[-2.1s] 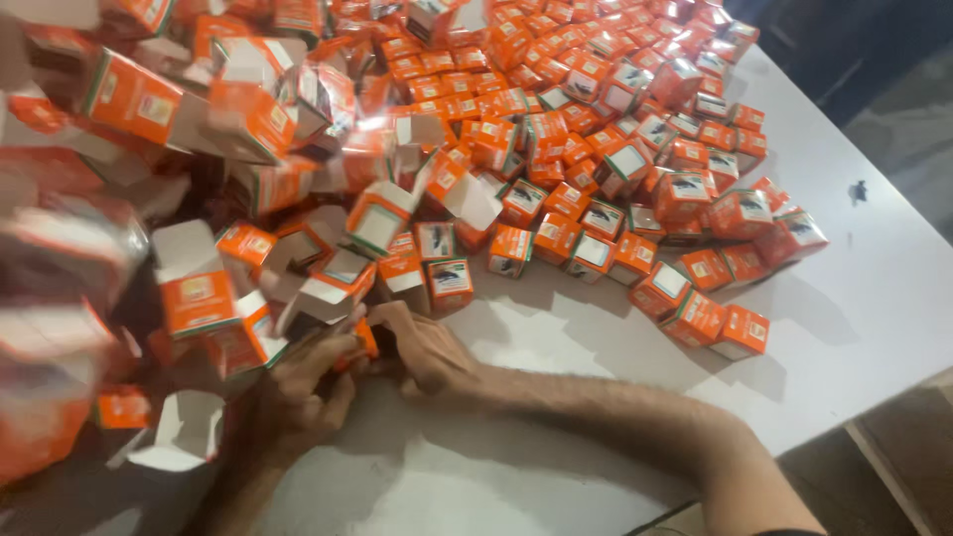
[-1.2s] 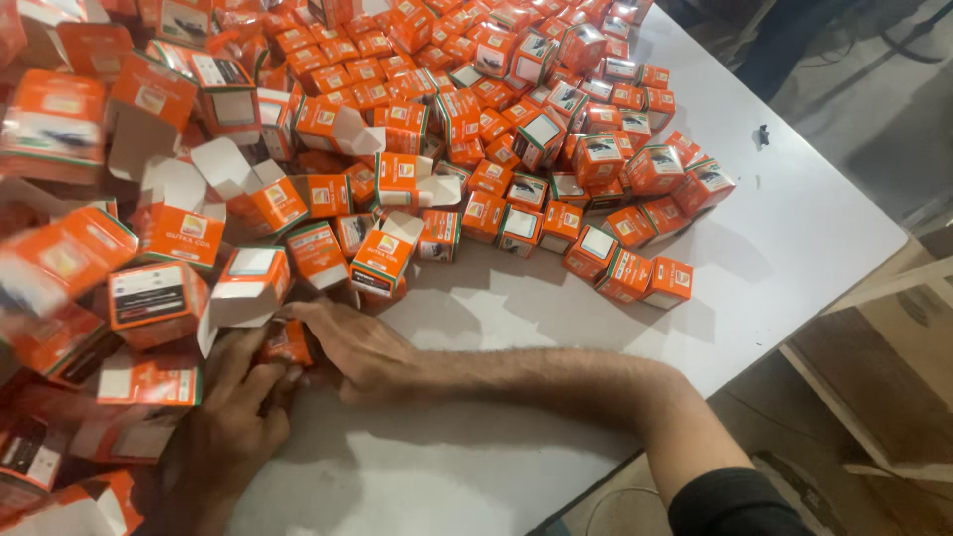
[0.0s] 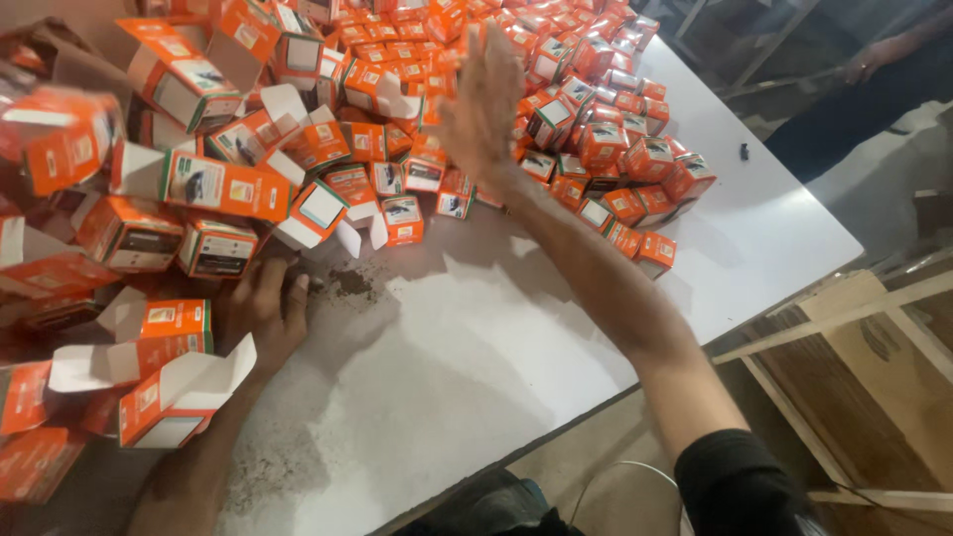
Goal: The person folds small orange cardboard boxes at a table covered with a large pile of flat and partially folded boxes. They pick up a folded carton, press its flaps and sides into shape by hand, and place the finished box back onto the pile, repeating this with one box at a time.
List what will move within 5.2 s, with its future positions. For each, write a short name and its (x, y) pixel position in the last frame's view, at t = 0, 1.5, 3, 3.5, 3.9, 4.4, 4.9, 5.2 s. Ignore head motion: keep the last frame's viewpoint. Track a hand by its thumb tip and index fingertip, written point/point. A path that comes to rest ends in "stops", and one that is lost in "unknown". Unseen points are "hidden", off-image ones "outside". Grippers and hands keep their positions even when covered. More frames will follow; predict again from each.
small orange carton: hidden hidden (306, 327) (306, 327) (306, 327) (371, 325) (363, 373) (325, 255)
left hand: (302, 278)/(294, 267) (274, 291)/(250, 256) unknown
right hand: (431, 84)/(466, 5) (271, 268)/(236, 249) unknown

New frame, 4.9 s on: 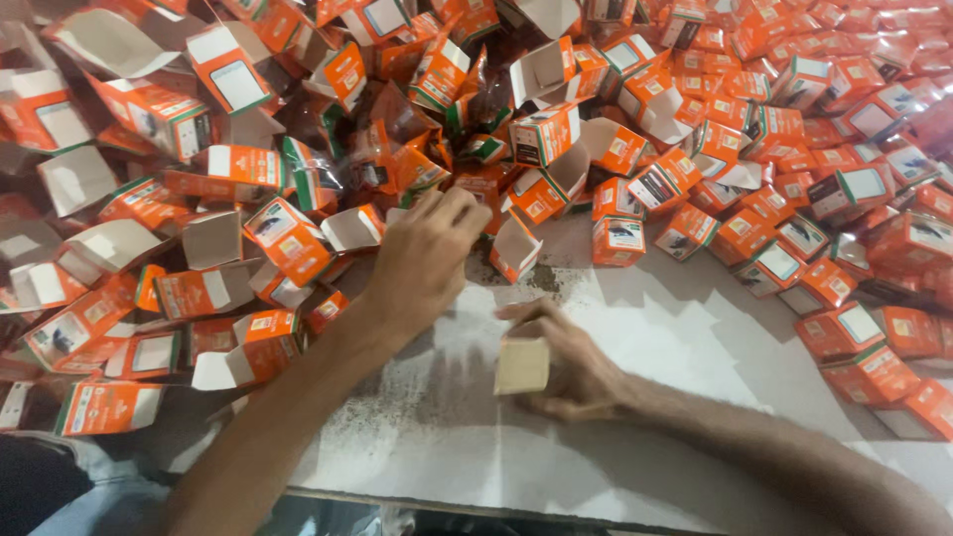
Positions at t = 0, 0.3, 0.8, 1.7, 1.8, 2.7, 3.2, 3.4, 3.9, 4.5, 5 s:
small orange carton: (524, 366) (538, 243) (523, 288) (518, 344) (517, 346) (534, 349) (533, 340) (575, 298) (686, 239) stops
small orange carton: hidden hidden hidden (391, 274) (391, 274) (391, 274) (391, 274) (440, 282) (557, 300) (548, 325) (546, 345)
orange and green plastic packet: hidden (481, 147) (450, 234) (524, 343) (524, 345) hidden hidden hidden hidden hidden hidden
orange and green plastic packet: hidden hidden hidden hidden hidden hidden hidden hidden hidden (470, 276) (542, 363)
left hand: (458, 234)/(482, 202) (465, 201)/(487, 161) (455, 266)/(426, 215) (519, 331)/(516, 316) (518, 330)/(518, 322) (529, 371)/(541, 336) (506, 375)/(524, 356) (458, 316)/(452, 294) (554, 321)/(543, 277) (448, 288)/(457, 260) (522, 358)/(542, 337)
right hand: (512, 391)/(501, 338) (515, 271)/(530, 209) (542, 320)/(545, 253) (546, 381)/(548, 315) (543, 379)/(546, 319) (558, 382)/(566, 327) (545, 375)/(551, 318) (586, 329)/(605, 280) (543, 351)/(577, 272) (544, 360)/(550, 306) (538, 368)/(537, 311)

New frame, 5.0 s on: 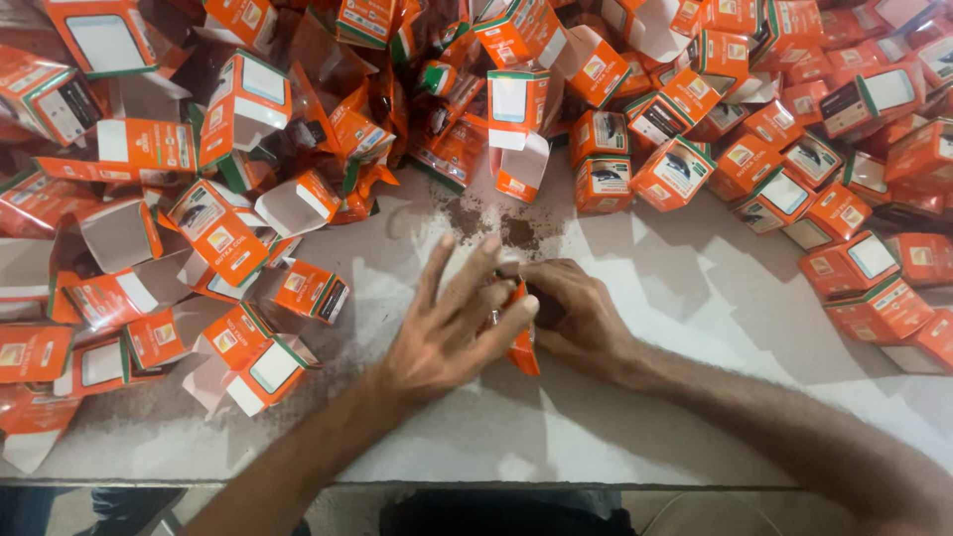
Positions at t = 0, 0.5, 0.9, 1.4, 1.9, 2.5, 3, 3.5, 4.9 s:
small orange carton: (524, 305) (508, 296) (499, 295) (492, 303) (505, 306) (507, 307) (501, 309) (629, 190) (675, 152)
small orange carton: (518, 170) (518, 170) (518, 170) (518, 170) (518, 170) (518, 170) (518, 170) (518, 170) (520, 281)
orange and green plastic packet: (518, 328) (504, 281) hidden hidden hidden hidden hidden hidden hidden
left hand: (498, 322)/(516, 301) (497, 288)/(482, 262) (495, 282)/(492, 274) (487, 290)/(483, 283) (493, 335)/(500, 299) (488, 328)/(492, 319) (479, 353)/(484, 326) (503, 305)/(497, 267) (444, 255)/(430, 213)
right hand: (518, 329)/(513, 269) (525, 328)/(510, 271) (511, 332)/(519, 279) (515, 329)/(501, 285) (520, 332)/(533, 293) (521, 334)/(532, 291) (516, 336)/(512, 268) (621, 213)/(647, 155) (539, 312)/(530, 256)

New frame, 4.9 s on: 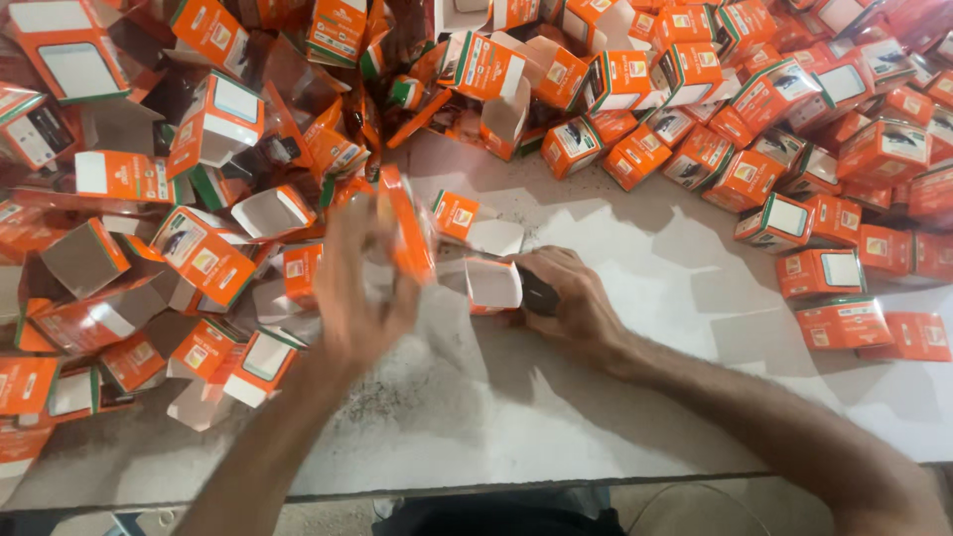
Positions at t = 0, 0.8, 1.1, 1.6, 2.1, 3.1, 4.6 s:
small orange carton: (496, 284) (496, 280) (485, 273) (484, 277) (490, 283) (584, 204) (587, 205)
small orange carton: (471, 222) (471, 222) (471, 222) (471, 222) (471, 222) hidden (492, 279)
orange and green plastic packet: (405, 223) (484, 277) (487, 277) hidden hidden hidden hidden
left hand: (419, 262)/(404, 222) (491, 279)/(484, 257) (483, 262)/(489, 249) (468, 270)/(473, 266) (482, 310)/(490, 278) (517, 191)/(508, 149) (484, 319)/(494, 269)
right hand: (517, 315)/(505, 260) (504, 314)/(505, 264) (497, 311)/(519, 249) (508, 314)/(492, 266) (509, 311)/(525, 270) (552, 243)/(613, 160) (510, 305)/(505, 259)

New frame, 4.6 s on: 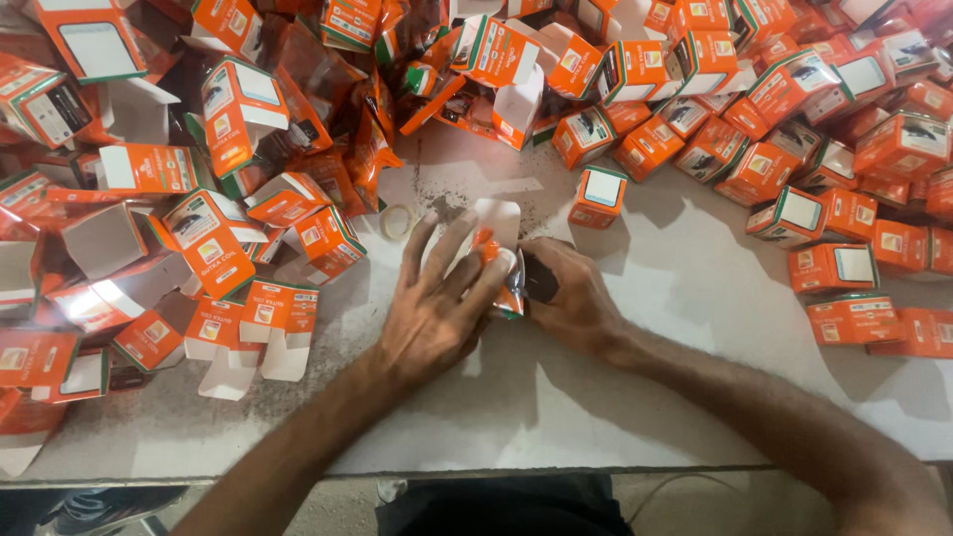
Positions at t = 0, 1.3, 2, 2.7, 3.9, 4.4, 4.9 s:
small orange carton: (599, 197) (599, 197) (599, 197) (578, 211) (712, 234) stops
small orange carton: (500, 268) (494, 267) (500, 274) (633, 189) stops
small orange carton: (286, 199) (286, 199) (286, 199) (286, 199) (503, 273) stops
orange and green plastic packet: hidden hidden hidden hidden (388, 155) (501, 302) (505, 281)
left hand: (491, 308)/(503, 258) (475, 260)/(486, 249) (494, 300)/(495, 276) (359, 263)/(327, 211) (401, 213)/(395, 159) (489, 320)/(481, 304) (494, 273)/(478, 246)
right hand: (518, 295)/(514, 249) (512, 300)/(502, 252) (517, 304)/(532, 262) (533, 251)/(527, 217) (510, 307)/(490, 255) (517, 312)/(482, 254) (495, 319)/(491, 257)

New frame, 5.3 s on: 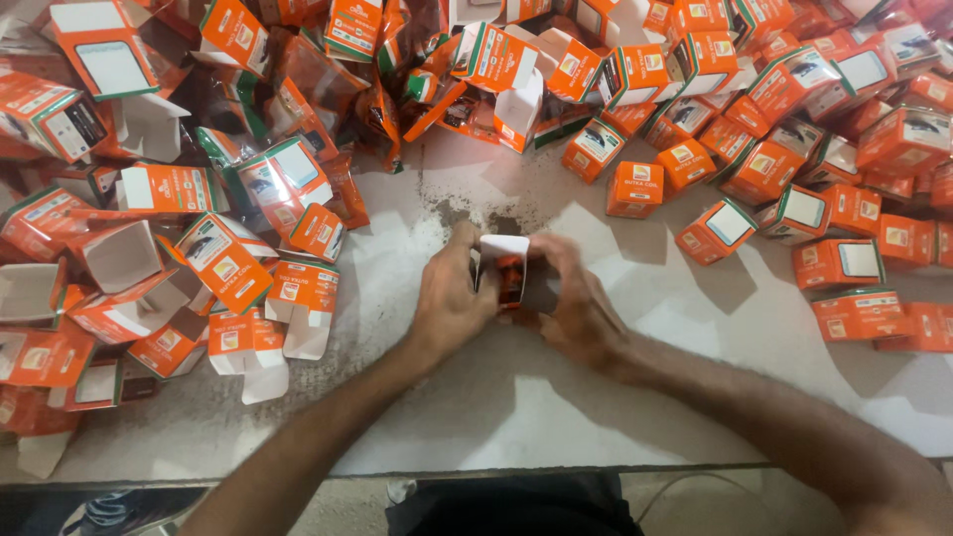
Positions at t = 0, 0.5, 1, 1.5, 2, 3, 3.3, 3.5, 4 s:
small orange carton: (503, 272) (497, 279) (500, 283) (505, 286) (506, 291) (569, 175) stops
small orange carton: (317, 232) (317, 232) (317, 232) (317, 232) (317, 232) (536, 258) (494, 284) (503, 287) (516, 276)
orange and green plastic packet: (509, 280) (493, 292) hidden hidden hidden hidden hidden hidden hidden
orange and green plastic packet: hidden hidden hidden hidden hidden (329, 195) (318, 172) (331, 171) (497, 284)
left hand: (491, 268)/(482, 246) (478, 281)/(486, 267) (486, 285)/(493, 253) (497, 312)/(502, 282) (484, 327)/(497, 308) (503, 278)/(503, 241) (365, 201)/(342, 170) (372, 216)/(351, 164) (489, 322)/(503, 307)
right hand: (503, 316)/(520, 246) (511, 316)/(502, 269) (518, 316)/(518, 285) (518, 315)/(536, 275) (523, 314)/(518, 247) (511, 307)/(515, 234) (506, 319)/(492, 253) (503, 320)/(485, 272) (510, 321)/(475, 270)

